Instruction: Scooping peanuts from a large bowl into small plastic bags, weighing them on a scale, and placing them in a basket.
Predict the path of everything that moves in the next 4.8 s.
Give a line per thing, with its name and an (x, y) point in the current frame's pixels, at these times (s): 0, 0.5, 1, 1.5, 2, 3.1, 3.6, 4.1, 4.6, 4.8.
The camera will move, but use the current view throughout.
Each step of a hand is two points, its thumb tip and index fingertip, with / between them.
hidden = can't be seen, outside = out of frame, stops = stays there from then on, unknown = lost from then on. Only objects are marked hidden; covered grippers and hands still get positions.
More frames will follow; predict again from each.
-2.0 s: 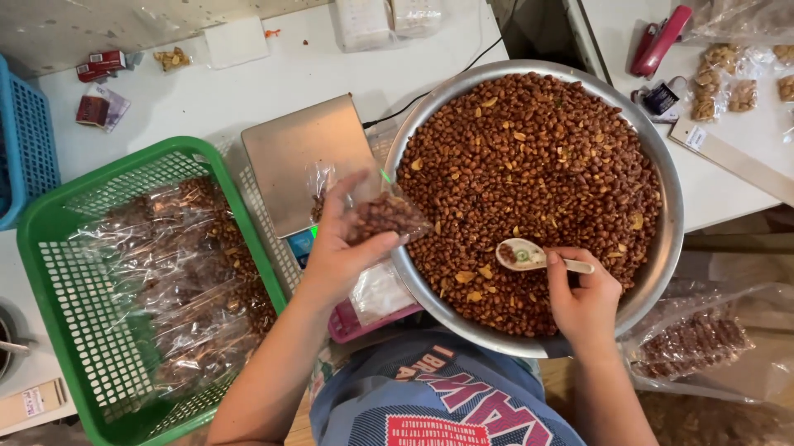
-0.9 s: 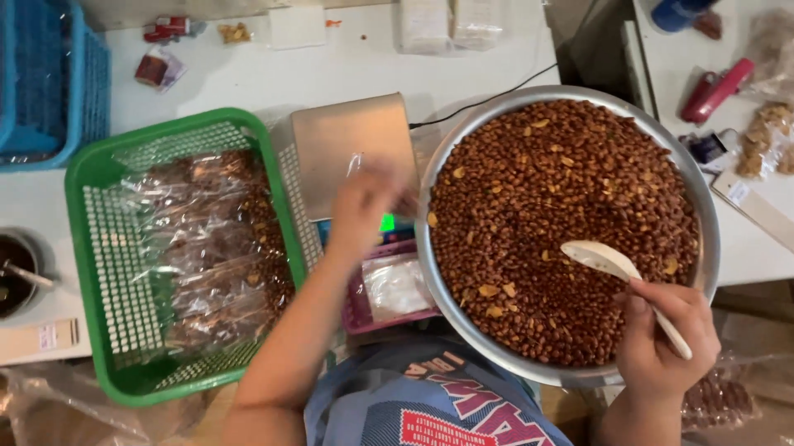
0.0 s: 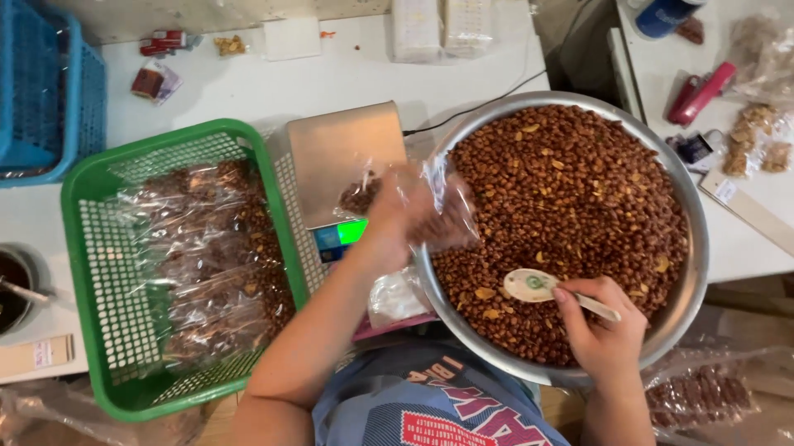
white plastic spoon: (556, 291) (546, 310) (553, 315) (575, 309) (592, 299) (583, 287) (606, 291) (576, 296) (571, 267) (580, 272)
small clear bag of peanuts: (447, 217) (514, 280) (520, 287) (526, 304) (363, 189) (368, 194) stops
small clear bag of peanuts: (360, 195) (360, 195) (360, 195) (360, 195) hidden (217, 175) (228, 183) hidden hidden hidden
left hand: (433, 192)/(439, 177) (509, 290)/(540, 252) (526, 280)/(548, 250) (537, 296)/(545, 294) (357, 161)/(364, 165) (246, 169)/(219, 164) (201, 164)/(182, 160) (393, 287)/(387, 268) (352, 264)/(357, 269) (389, 263)/(388, 257)
right hand: (558, 291)/(562, 288) (541, 292)/(525, 277) (547, 304)/(535, 278) (572, 304)/(573, 258) (595, 294)/(605, 261) (585, 285)/(589, 282) (604, 286)/(621, 297) (572, 282)/(594, 317) (586, 257)/(570, 256) (600, 266)/(583, 263)

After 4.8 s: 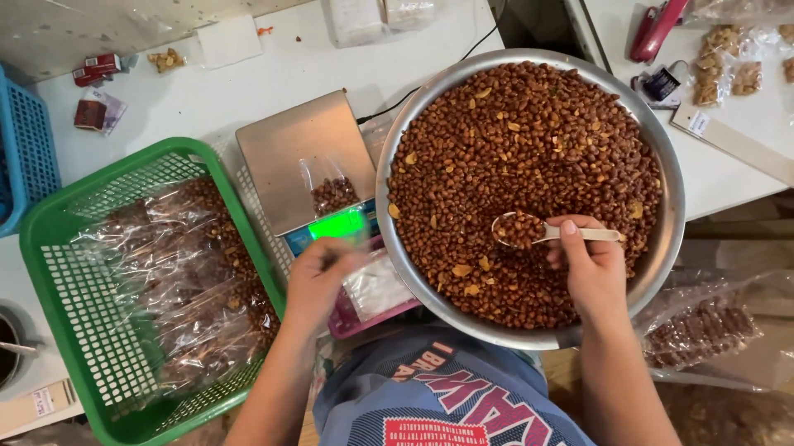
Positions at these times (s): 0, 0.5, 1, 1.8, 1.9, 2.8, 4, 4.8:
white plastic spoon: (552, 232) (562, 220) (579, 217) (594, 219) (595, 211) (525, 226) (550, 238) (534, 240)
small clear bag of peanuts: (330, 191) (330, 191) (330, 191) (183, 188) (139, 226) (134, 266) stops
small clear bag of peanuts: (356, 248) (459, 235) (493, 237) (325, 185) stops
small clear bag of peanuts: hidden hidden hidden hidden hidden hidden (367, 243) (484, 242)
left hand: (359, 255)/(357, 249) (447, 239)/(443, 238) (494, 239)/(500, 217) (183, 215)/(177, 187) (133, 252)/(121, 220) (381, 278)/(368, 266) (363, 252)/(360, 244) (497, 256)/(507, 220)
right hand: (571, 222)/(554, 221) (575, 212)/(558, 212) (580, 232)/(573, 227) (595, 210)/(602, 211) (594, 204)/(605, 200) (520, 214)/(517, 224) (564, 225)/(547, 228) (539, 246)/(526, 238)

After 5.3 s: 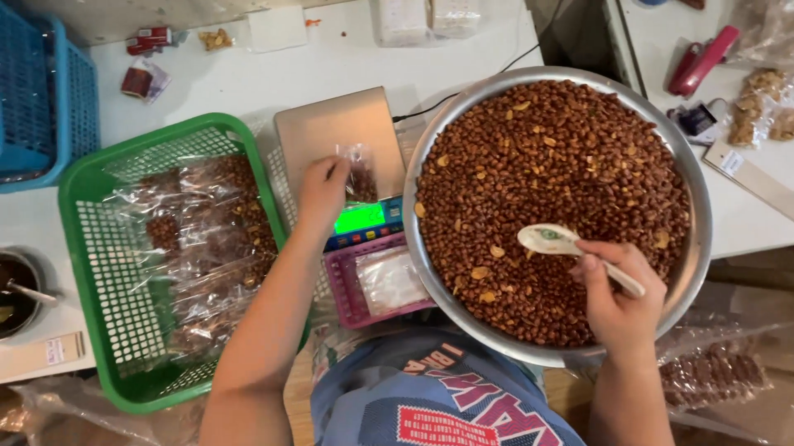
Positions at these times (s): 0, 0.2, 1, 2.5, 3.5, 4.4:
white plastic spoon: (578, 249) (563, 258) (547, 299) (543, 261) (608, 250) (588, 253)
small clear bag of peanuts: (360, 177) (331, 149) (505, 273) (337, 179) stops
small clear bag of peanuts: (352, 173) (351, 191) (351, 191) (291, 132) (497, 257) (171, 231)
left hand: (349, 160)/(353, 166) (326, 147)/(323, 134) (523, 264)/(529, 233) (292, 128)/(265, 103) (486, 288)/(503, 230) (180, 227)/(162, 222)
right hand: (585, 257)/(582, 248) (571, 266)/(565, 254) (545, 282)/(528, 264) (552, 254)/(544, 252) (615, 262)/(607, 250) (588, 254)/(597, 242)

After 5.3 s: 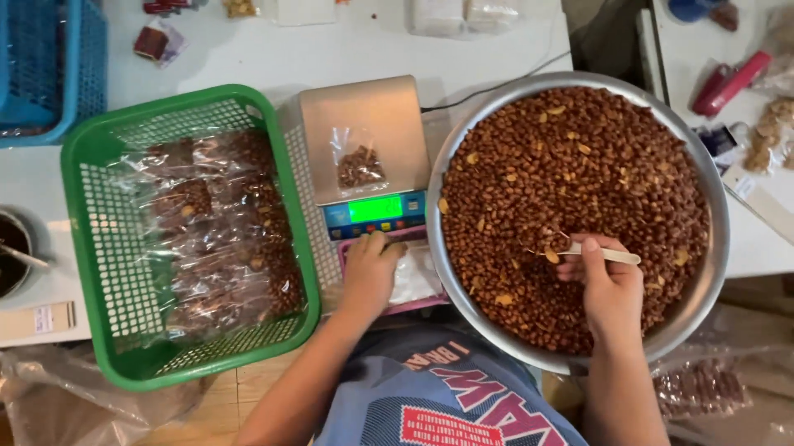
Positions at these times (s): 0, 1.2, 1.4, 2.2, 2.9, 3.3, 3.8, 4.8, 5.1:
white plastic spoon: (586, 250) (646, 255) (643, 254) (561, 277) (563, 305) (578, 301) (608, 282) (564, 266) (576, 264)
small clear bag of peanuts: (357, 164) (357, 164) (357, 164) (497, 210) (532, 265) (532, 275) (414, 196) hidden hidden
small clear bag of peanuts: hidden (537, 249) (402, 184) (356, 182) stops
left hand: (403, 256)/(400, 253) (531, 249)/(541, 243) (411, 175)/(397, 165) (494, 200)/(484, 189) (535, 269)/(550, 236) (547, 267)/(557, 260) (405, 204)/(408, 178) (385, 263)/(392, 247) (402, 260)/(403, 249)
right hand: (592, 242)/(576, 240) (648, 274)/(642, 265) (657, 262)/(648, 252) (560, 268)/(559, 265) (559, 289)/(546, 270) (572, 291)/(565, 256) (613, 275)/(614, 255) (561, 257)/(556, 270) (587, 255)/(574, 259)

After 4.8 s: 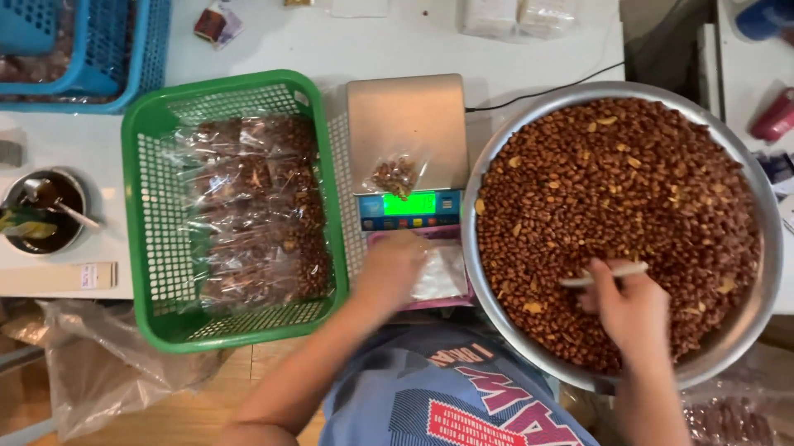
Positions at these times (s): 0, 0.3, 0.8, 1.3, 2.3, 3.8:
white plastic spoon: (600, 276) (614, 275) (625, 268) (617, 285) (653, 265) (636, 272)
small clear bag of peanuts: (396, 175) (396, 175) (396, 175) (396, 175) (256, 172) hidden
small clear bag of peanuts: hidden hidden (494, 251) (549, 279) (406, 159) (406, 159)
left hand: (416, 254)/(424, 239) (433, 253)/(435, 242) (482, 249)/(478, 248) (568, 282)/(575, 255) (270, 172)/(257, 160) (506, 258)/(504, 255)
right hand: (598, 267)/(590, 279) (627, 267)/(612, 270) (642, 261)/(622, 262) (614, 290)/(604, 285) (660, 269)/(662, 259) (653, 269)/(634, 263)

